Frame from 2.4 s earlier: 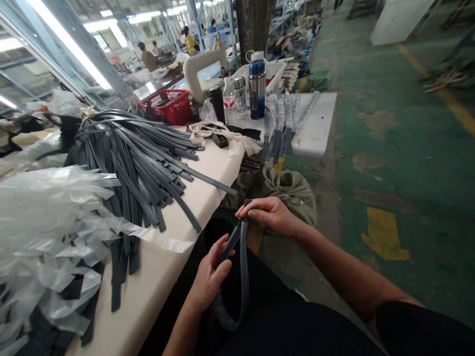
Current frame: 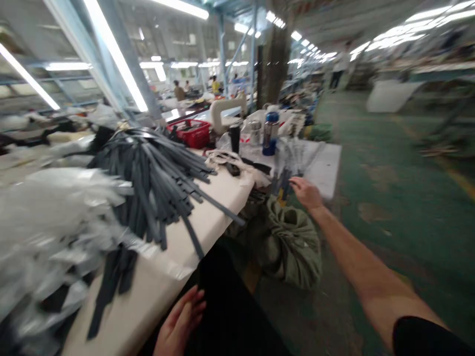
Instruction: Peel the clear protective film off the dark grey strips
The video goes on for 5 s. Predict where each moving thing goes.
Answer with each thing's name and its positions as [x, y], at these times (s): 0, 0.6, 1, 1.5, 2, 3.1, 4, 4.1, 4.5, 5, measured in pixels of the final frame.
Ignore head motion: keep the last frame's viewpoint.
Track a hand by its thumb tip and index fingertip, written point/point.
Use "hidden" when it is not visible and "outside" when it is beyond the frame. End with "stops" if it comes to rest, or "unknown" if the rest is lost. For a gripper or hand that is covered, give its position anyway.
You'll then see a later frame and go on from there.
dark grey strip: [212, 201] [212, 201] [212, 201] [212, 201] [212, 201] [224, 306] [227, 321] [229, 319] [224, 322] [251, 322]
clear plastic film sleeve: [157, 257] [157, 261] [155, 288] [146, 285] [157, 290] [147, 265] [132, 297] [130, 298] [150, 286] [161, 299]
left hand: [193, 295]/[198, 288] [172, 273]/[198, 271] [189, 290]/[196, 289] [193, 310]/[203, 310] [191, 305]/[197, 313] [173, 264]/[176, 265] [160, 296]/[167, 294] [161, 295]/[167, 294] [171, 303]/[179, 297] [203, 315]/[212, 308]
right hand: [291, 185]/[288, 183] [246, 253]/[241, 246] [223, 275]/[216, 278] [175, 301]/[177, 307] [240, 213]/[240, 207] unknown

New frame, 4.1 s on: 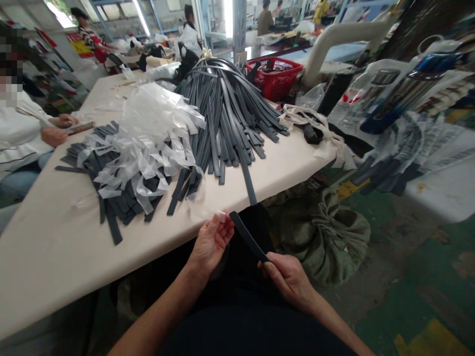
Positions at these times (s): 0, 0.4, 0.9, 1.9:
dark grey strip: [263, 259] [258, 258] [278, 272] [273, 270]
clear plastic film sleeve: [199, 205] [214, 204] [216, 217] [216, 186]
left hand: [221, 214]/[223, 216] [228, 223]/[231, 223] [246, 244]/[251, 244] [280, 280]/[282, 274]
right hand: [264, 263]/[263, 276] [258, 258]/[259, 274] [285, 284]/[290, 300] [297, 298]/[294, 307]

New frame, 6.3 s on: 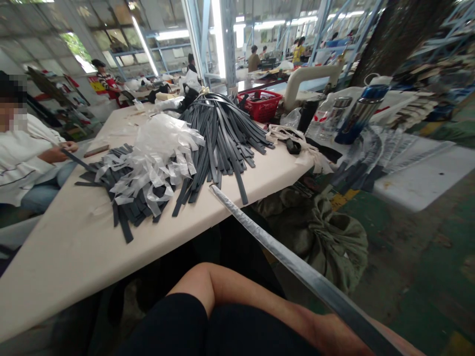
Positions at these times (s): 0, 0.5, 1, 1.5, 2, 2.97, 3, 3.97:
dark grey strip: hidden [321, 266] [302, 267] [278, 283] [238, 289] [287, 243] [288, 243] hidden
clear plastic film sleeve: hidden [311, 258] [295, 262] [275, 280] [235, 287] [280, 256] [280, 258] hidden

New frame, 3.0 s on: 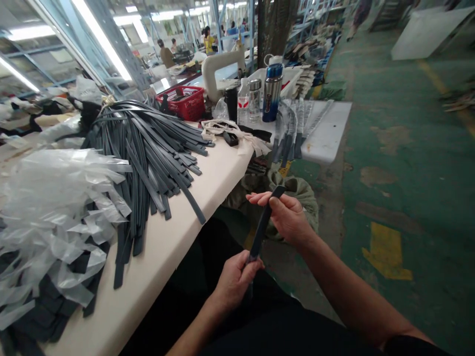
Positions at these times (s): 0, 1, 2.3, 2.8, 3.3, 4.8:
dark grey strip: [190, 198] [190, 198] [187, 194] [198, 205] [238, 250] [232, 208]
left hand: [259, 260]/[263, 264] [278, 152]/[277, 157] [199, 249]/[214, 247] [208, 237]/[217, 226] [235, 242]/[244, 246] [228, 244]/[228, 244]

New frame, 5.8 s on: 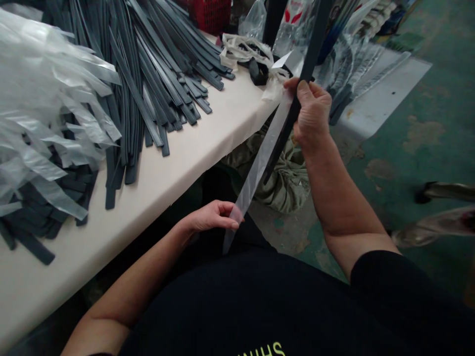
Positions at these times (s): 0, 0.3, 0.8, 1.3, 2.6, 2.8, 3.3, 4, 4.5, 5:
dark grey strip: [289, 124] [303, 122] [292, 185] [259, 191] [269, 182] [284, 201] [272, 223] stops
clear plastic film sleeve: [260, 161] [262, 157] [250, 179] [247, 199] [247, 186] [237, 180] [234, 175] stops
left hand: [240, 229]/[241, 222] [225, 218]/[225, 217] [229, 198]/[225, 201] [252, 209]/[247, 209] [253, 201]/[255, 206] [243, 184]/[245, 189] [238, 176]/[242, 178] stops
right hand: [299, 82]/[286, 85] [311, 88]/[298, 90] [287, 167]/[282, 172] [253, 186]/[246, 190] [265, 177]/[257, 178] [280, 191]/[272, 199] [271, 224]/[274, 235] stops

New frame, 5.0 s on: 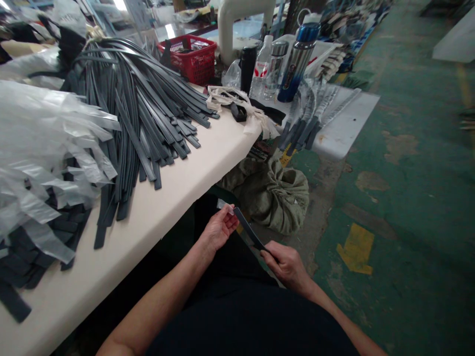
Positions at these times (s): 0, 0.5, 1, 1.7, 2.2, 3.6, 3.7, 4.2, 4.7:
dark grey strip: [264, 250] [256, 240] [260, 228] [256, 223] [258, 227] [291, 279] [277, 282] [270, 268] [281, 239]
clear plastic film sleeve: [223, 205] [233, 212] [240, 211] [241, 213] [246, 218] [284, 271] [271, 278] [268, 267] [279, 247]
left hand: [228, 204]/[232, 207] [243, 216]/[245, 220] [249, 217]/[253, 220] [233, 205]/[236, 206] [230, 202]/[233, 203] [237, 205]/[240, 204] [249, 211]/[253, 210] [272, 231]/[274, 228] [280, 248]/[281, 250]
right hand: [263, 251]/[266, 262] [253, 241]/[253, 253] [264, 236]/[259, 219] [268, 230]/[264, 210] [270, 258]/[261, 245] [376, 287]/[345, 273] [329, 236]/[315, 238] [287, 180]/[275, 184] [301, 205]/[284, 208]

